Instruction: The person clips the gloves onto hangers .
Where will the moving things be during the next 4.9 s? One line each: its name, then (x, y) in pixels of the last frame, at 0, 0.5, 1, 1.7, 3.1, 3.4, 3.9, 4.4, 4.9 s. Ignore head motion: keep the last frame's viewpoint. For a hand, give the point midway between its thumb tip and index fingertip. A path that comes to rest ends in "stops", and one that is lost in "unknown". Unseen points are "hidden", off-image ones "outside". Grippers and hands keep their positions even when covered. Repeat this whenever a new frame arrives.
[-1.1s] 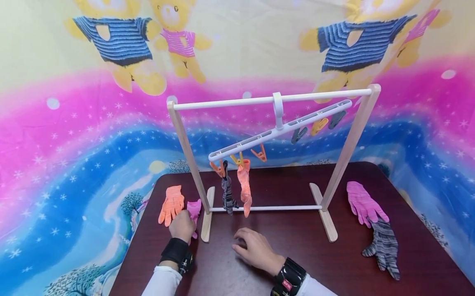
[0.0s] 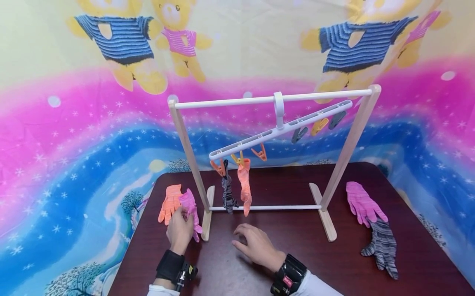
pink glove: (191, 210) (193, 210) (196, 212) (207, 216) (233, 217) (240, 216) (251, 217) (257, 214) (259, 210)
left hand: (192, 214) (193, 214) (196, 217) (207, 221) (234, 223) (241, 223) (252, 222) (259, 219) (261, 215)
right hand: (235, 240) (237, 234) (239, 233) (245, 232) (262, 228) (264, 226) (267, 224) (271, 219) (277, 211)

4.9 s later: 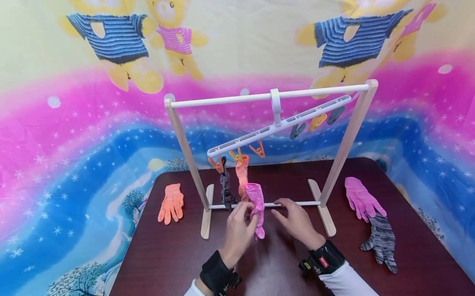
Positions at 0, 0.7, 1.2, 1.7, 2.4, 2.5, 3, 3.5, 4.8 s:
pink glove: (258, 208) (261, 205) (262, 204) (263, 197) (264, 193) (264, 192) (261, 187) (260, 182) (260, 177)
left hand: (260, 212) (263, 209) (264, 207) (264, 199) (266, 196) (266, 195) (262, 192) (261, 189) (261, 185)
right hand: (276, 208) (280, 183) (272, 160) (260, 152) (255, 153) (255, 152) (254, 150) stops

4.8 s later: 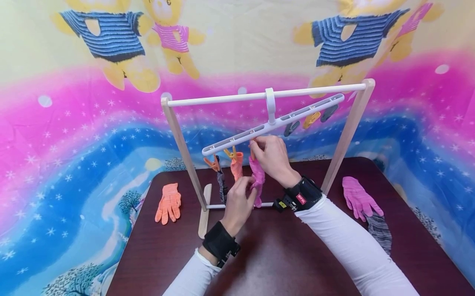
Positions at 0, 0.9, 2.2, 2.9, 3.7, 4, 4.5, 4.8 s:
left hand: (259, 184) (257, 178) (257, 178) (256, 179) (254, 181) (255, 181) (253, 186) (253, 193)
right hand: (253, 147) (254, 147) (252, 148) (248, 148) (253, 152) (259, 162) (262, 175) (263, 186)

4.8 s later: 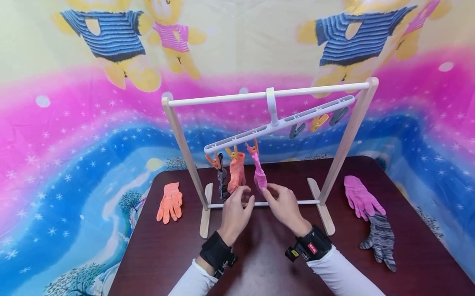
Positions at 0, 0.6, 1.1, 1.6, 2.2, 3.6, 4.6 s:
left hand: (255, 194) (250, 211) (247, 224) (246, 229) (249, 232) (267, 240) (279, 243)
right hand: (265, 187) (269, 205) (272, 216) (271, 222) (274, 228) (304, 232) (339, 227)

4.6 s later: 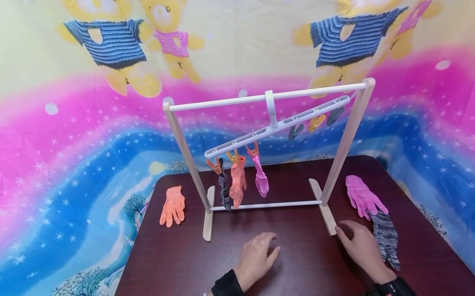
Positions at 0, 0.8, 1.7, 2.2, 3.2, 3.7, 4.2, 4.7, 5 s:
grey striped glove: (386, 237) (386, 237) (382, 238) (382, 239) (377, 241) (377, 242) (375, 241) (376, 236) (374, 231)
right hand: (342, 227) (373, 223) (380, 233) (382, 234) (377, 235) (377, 237) (375, 234) (376, 227) (374, 223)

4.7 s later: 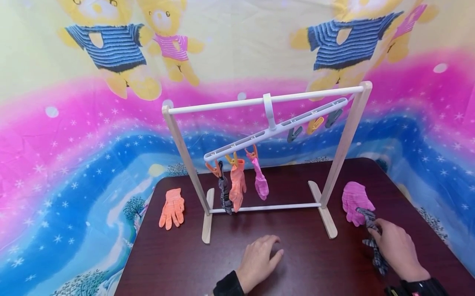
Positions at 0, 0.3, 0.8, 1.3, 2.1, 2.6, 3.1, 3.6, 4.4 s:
grey striped glove: (374, 238) (372, 233) (369, 230) (355, 226) (330, 218) (325, 213) (321, 207) stops
left hand: (284, 248) (287, 243) (296, 238) (304, 224) (305, 195) (300, 174) (295, 155) (295, 142) (300, 131)
right hand: (376, 229) (373, 226) (369, 223) (355, 217) (334, 208) (329, 203) (324, 195) stops

